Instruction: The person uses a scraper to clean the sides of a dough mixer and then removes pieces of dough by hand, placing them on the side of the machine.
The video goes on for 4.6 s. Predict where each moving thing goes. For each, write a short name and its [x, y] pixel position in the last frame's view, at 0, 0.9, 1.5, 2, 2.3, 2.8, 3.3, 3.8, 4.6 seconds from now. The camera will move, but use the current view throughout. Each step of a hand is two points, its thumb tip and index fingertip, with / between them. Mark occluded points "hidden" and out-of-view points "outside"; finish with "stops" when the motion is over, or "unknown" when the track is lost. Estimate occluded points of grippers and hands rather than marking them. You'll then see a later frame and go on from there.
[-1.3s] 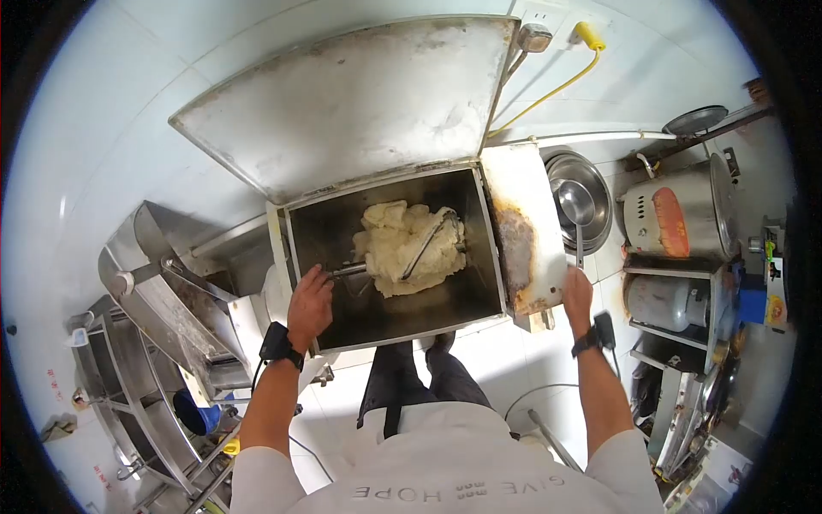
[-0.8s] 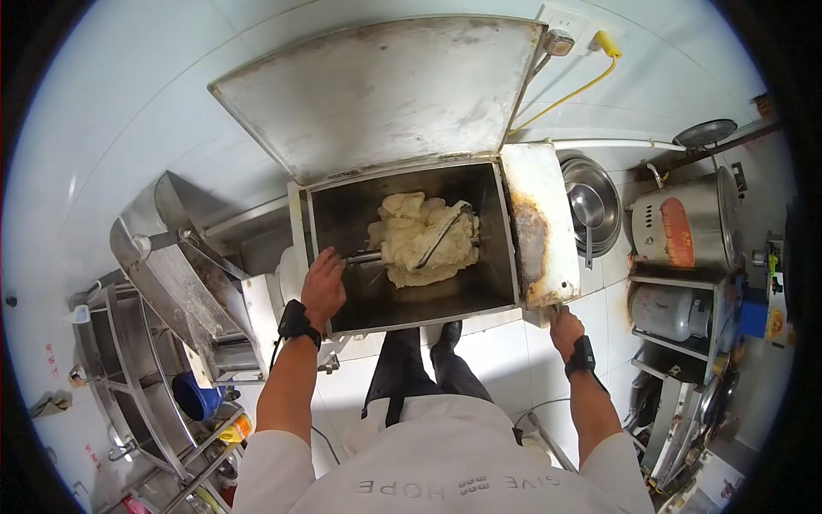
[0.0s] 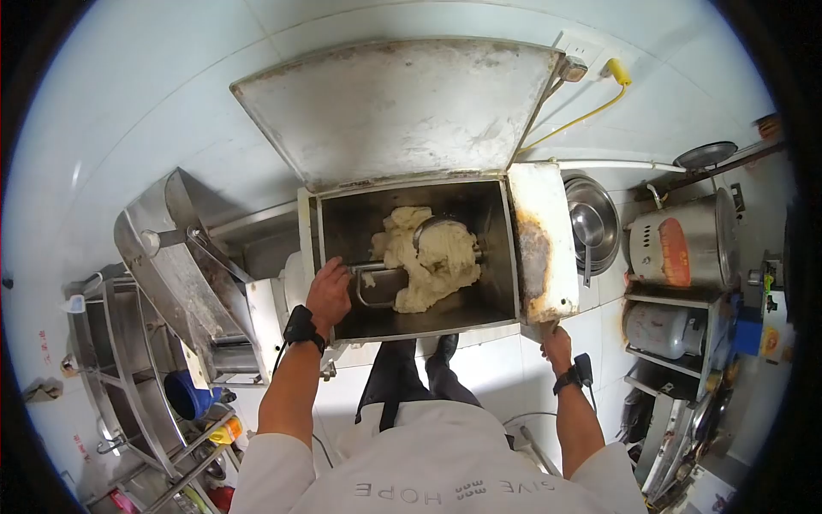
right hand: [546, 330]/[545, 336] [557, 237]/[566, 240] [560, 236]/[571, 239] stops

